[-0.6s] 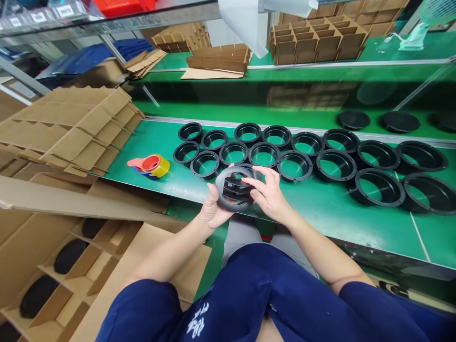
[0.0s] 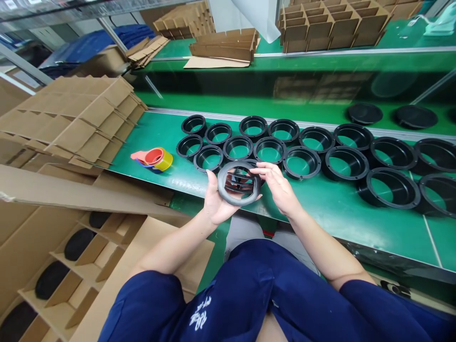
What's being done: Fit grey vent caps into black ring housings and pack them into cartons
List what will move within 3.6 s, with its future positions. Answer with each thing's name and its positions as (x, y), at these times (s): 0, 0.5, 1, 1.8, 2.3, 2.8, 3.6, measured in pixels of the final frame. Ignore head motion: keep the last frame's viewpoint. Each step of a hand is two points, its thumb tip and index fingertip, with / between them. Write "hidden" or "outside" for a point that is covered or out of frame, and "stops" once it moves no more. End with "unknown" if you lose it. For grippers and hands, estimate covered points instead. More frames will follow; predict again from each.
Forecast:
grey round vent cap: (239, 183) (237, 188) (225, 191) (233, 189) (232, 191) (244, 172) (246, 195)
black ring housing: (251, 164) (251, 164) (251, 164) (251, 164) (251, 164) (251, 164) (255, 198)
left hand: (210, 166)/(243, 167) (212, 172)/(243, 171) (206, 175)/(234, 174) (212, 171)/(235, 171) (213, 177)/(236, 174) (211, 184)/(221, 178) (239, 213)/(236, 184)
right hand: (268, 173)/(251, 172) (239, 217)/(236, 187) (240, 206)/(235, 180) (254, 181)/(239, 177) (231, 222)/(232, 185) (237, 196)/(240, 161) (264, 189)/(270, 188)

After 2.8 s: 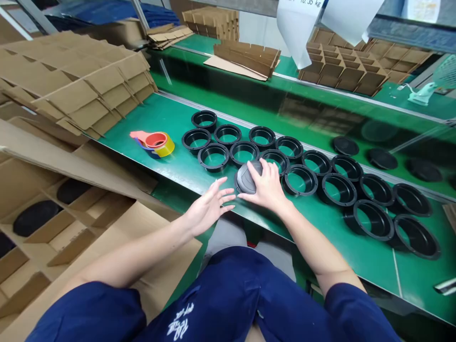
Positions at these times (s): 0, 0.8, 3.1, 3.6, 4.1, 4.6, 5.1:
grey round vent cap: (250, 178) (252, 199) hidden hidden hidden hidden hidden
grey round vent cap: (345, 145) (345, 145) (345, 145) (337, 129) (359, 117) (314, 171) (290, 182)
black ring housing: (247, 188) (254, 205) hidden hidden hidden hidden hidden
left hand: (217, 182)/(226, 179) (240, 216)/(237, 188) unknown
right hand: (236, 199)/(247, 166) (264, 198)/(267, 199) (301, 152)/(297, 150) (332, 134)/(334, 137) (323, 134)/(324, 146) (303, 180)/(301, 191) (274, 192)/(265, 197)

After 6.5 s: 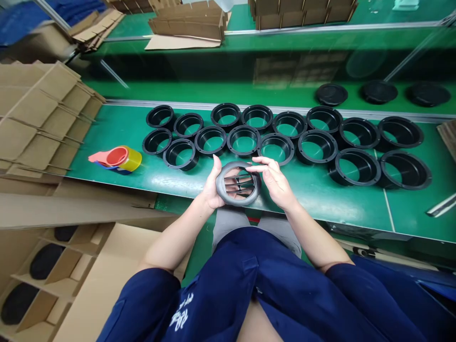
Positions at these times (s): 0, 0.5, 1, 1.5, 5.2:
left hand: (215, 156)/(250, 167) (218, 157)/(251, 168) (220, 158)/(251, 170) (234, 157)/(258, 170) unknown
right hand: (265, 171)/(247, 171) (266, 174)/(248, 172) (267, 175)/(249, 171) (239, 217)/(241, 176) (293, 76)/(299, 76)

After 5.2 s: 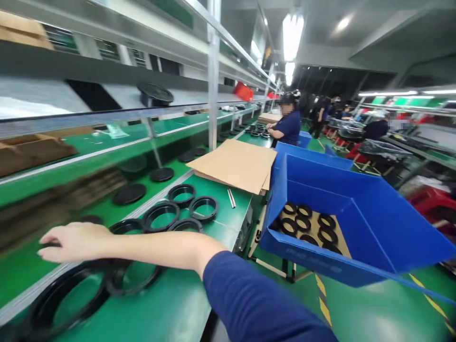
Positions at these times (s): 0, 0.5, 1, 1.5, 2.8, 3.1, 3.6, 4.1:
grey round vent cap: (84, 223) (58, 240) (5, 274) outside outside outside outside (115, 290)

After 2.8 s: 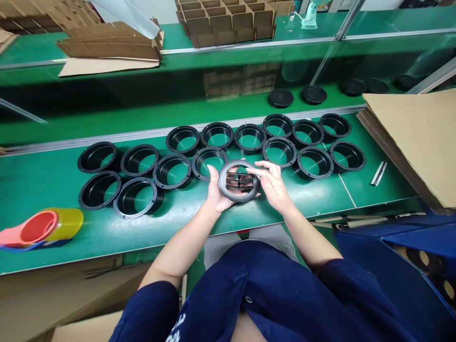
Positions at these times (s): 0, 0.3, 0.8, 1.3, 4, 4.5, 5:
grey round vent cap: (239, 181) (238, 181) (238, 180) (276, 145) hidden hidden hidden
grey round vent cap: (281, 98) (281, 98) (281, 98) (281, 98) (281, 98) (257, 102) (198, 148)
left hand: (210, 161)/(245, 160) (209, 162)/(244, 160) (212, 162)/(243, 161) (228, 167)/(254, 165) unknown
right hand: (263, 177)/(247, 171) (261, 181)/(246, 173) (238, 204)/(239, 180) (259, 167)/(274, 130) (215, 159)/(213, 159) (260, 86)/(261, 90) (201, 153)/(215, 153)

